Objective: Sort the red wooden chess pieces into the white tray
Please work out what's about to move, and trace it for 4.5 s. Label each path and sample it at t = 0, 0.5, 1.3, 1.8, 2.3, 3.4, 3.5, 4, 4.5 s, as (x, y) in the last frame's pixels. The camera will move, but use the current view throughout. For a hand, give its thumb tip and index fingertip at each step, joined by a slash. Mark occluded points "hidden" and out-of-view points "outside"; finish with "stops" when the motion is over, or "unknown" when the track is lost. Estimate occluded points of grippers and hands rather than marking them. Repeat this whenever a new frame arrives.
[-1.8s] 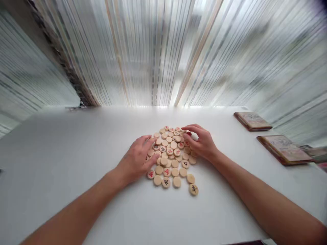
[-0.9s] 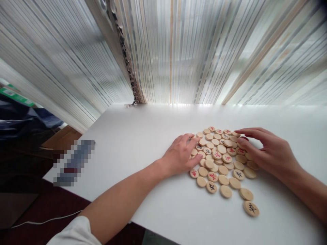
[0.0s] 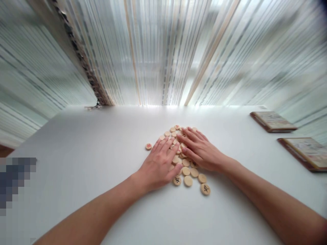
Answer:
pile of wooden chess pieces: (180, 151) (180, 152) (178, 149) (183, 150) (184, 150) (176, 142) (173, 145) (177, 145) (175, 150)
left hand: (182, 166)/(180, 145) (165, 146)/(160, 132) (168, 146)/(165, 131) (175, 144)/(172, 130) (185, 168)/(181, 141) (168, 152)/(165, 135) (158, 139)/(154, 127) (164, 138)/(160, 126) (169, 138)/(166, 127)
right hand: (183, 149)/(177, 136) (188, 141)/(187, 128) (188, 141)/(187, 127) (196, 129)/(190, 123) (187, 143)/(181, 130) (185, 164)/(183, 139) (187, 158)/(185, 132) (188, 132)/(188, 121) (173, 137)/(172, 122)

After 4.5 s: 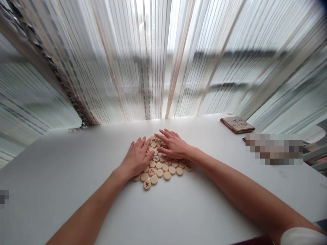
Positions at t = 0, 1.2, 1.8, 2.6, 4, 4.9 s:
pile of wooden chess pieces: (159, 161) (160, 162) (158, 154) (160, 155) (159, 145) (158, 139)
left hand: (153, 151)/(150, 140) (154, 144)/(152, 136) (162, 183)/(158, 158) (163, 178)/(154, 154) (163, 160)/(154, 140) (161, 153)/(153, 135)
right hand: (156, 149)/(155, 134) (160, 145)/(160, 133) (170, 175)/(164, 150) (171, 176)/(170, 147) (166, 163)/(164, 138) (163, 155)/(163, 133)

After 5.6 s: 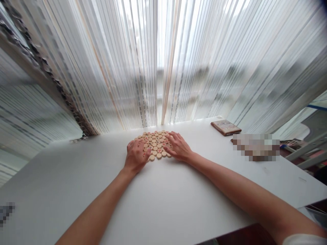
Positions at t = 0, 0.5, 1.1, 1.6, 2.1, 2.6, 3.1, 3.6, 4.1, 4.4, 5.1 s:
printed chess box lid: (254, 146) (254, 146) (254, 146) (254, 146) (244, 144) (186, 175) (153, 182) (157, 180) (156, 178) (156, 174) (150, 186)
white tray: hidden hidden hidden hidden hidden hidden hidden hidden (153, 197) (153, 197) (168, 179)
left hand: (149, 147)/(148, 142) (143, 176)/(144, 180) (139, 176)/(139, 183) (144, 173)/(137, 182) (144, 172)/(139, 180) (145, 173)/(142, 180) (138, 169)/(141, 168) (140, 167)/(143, 167) (139, 165)/(142, 165) (138, 165)/(142, 165) (141, 167)/(142, 165)
right hand: (163, 148)/(164, 137) (182, 164)/(179, 158) (181, 165)/(177, 161) (207, 146)/(210, 138) (238, 151)/(254, 139) (180, 184)/(187, 160) (167, 206)/(152, 162) (167, 201)/(154, 163) (165, 198)/(155, 164) (165, 195)/(156, 160) (167, 198)/(151, 166)

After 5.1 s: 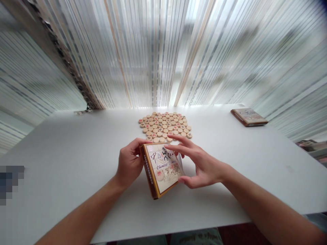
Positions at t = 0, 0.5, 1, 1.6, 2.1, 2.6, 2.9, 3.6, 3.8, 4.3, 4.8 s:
printed chess box lid: (163, 169) (191, 144) (281, 138) (275, 140) (275, 140) (286, 142) (280, 144) stops
white tray: (180, 163) (167, 164) (167, 164) (167, 164) (167, 164) (167, 164) (167, 164) (171, 174) stops
left hand: (151, 148)/(152, 145) (154, 150)/(152, 146) (151, 146)/(150, 145) (146, 146)/(144, 144) (145, 145)/(143, 143) (145, 144)/(143, 144) (153, 147)/(152, 144) (154, 156)/(156, 157) (155, 157)/(156, 158) (155, 156)/(156, 158) (155, 154)/(156, 158)
right hand: (179, 182)/(164, 148) (206, 148)/(209, 158) (293, 143)/(296, 145) (292, 147)/(287, 149) (293, 148)/(289, 150) (296, 149)/(299, 154) (268, 151)/(263, 158) (180, 156)/(180, 160) (181, 156)/(179, 159) stops

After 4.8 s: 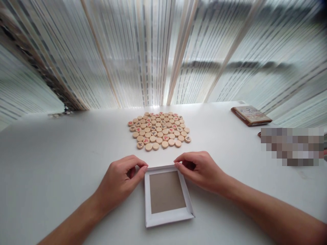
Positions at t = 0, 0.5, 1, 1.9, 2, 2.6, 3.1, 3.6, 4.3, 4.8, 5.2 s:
left hand: (146, 166)/(148, 171) (144, 166)/(147, 171) (145, 165)/(147, 170) (137, 150)/(140, 148) (136, 147)/(137, 142) (133, 112)/(135, 110) (143, 119)/(144, 115) (146, 125)/(145, 116) (148, 147)/(149, 137) (153, 150)/(152, 147) (151, 144)/(150, 144)
right hand: (178, 164)/(175, 167) (178, 164)/(176, 170) (179, 162)/(177, 167) (187, 141)/(182, 137) (188, 137)/(184, 131) (175, 110)/(176, 106) (183, 107)/(173, 108) (173, 124)/(169, 114) (178, 135)/(175, 128) (170, 147)/(170, 147) (170, 145)/(167, 146)

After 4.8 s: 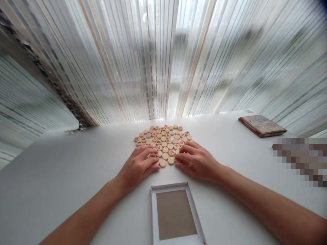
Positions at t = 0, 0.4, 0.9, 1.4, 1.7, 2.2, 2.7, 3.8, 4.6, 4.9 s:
red-marked wooden chess piece: hidden hidden (155, 163) (155, 165) (156, 166) (159, 169) (162, 172) stops
red-marked wooden chess piece: hidden hidden hidden (187, 160) (189, 159) (186, 164) (187, 167) (187, 167) (187, 167) hidden
left hand: (159, 165)/(159, 162) (157, 159)/(157, 159) (157, 159)/(159, 160) (163, 165)/(165, 163) (164, 168)/(164, 164) (163, 164)/(165, 164) (161, 160)/(163, 161) (160, 162)/(164, 161) (161, 160)/(165, 158) (163, 161)/(169, 158)
right hand: (176, 162)/(177, 162) (177, 161)/(174, 161) (179, 156)/(177, 160) (188, 165)/(188, 166) (190, 165)/(193, 169) (187, 163)/(193, 169) (194, 155)/(187, 155) (196, 163)/(197, 168) (179, 158)/(177, 159) (173, 165)/(172, 166)

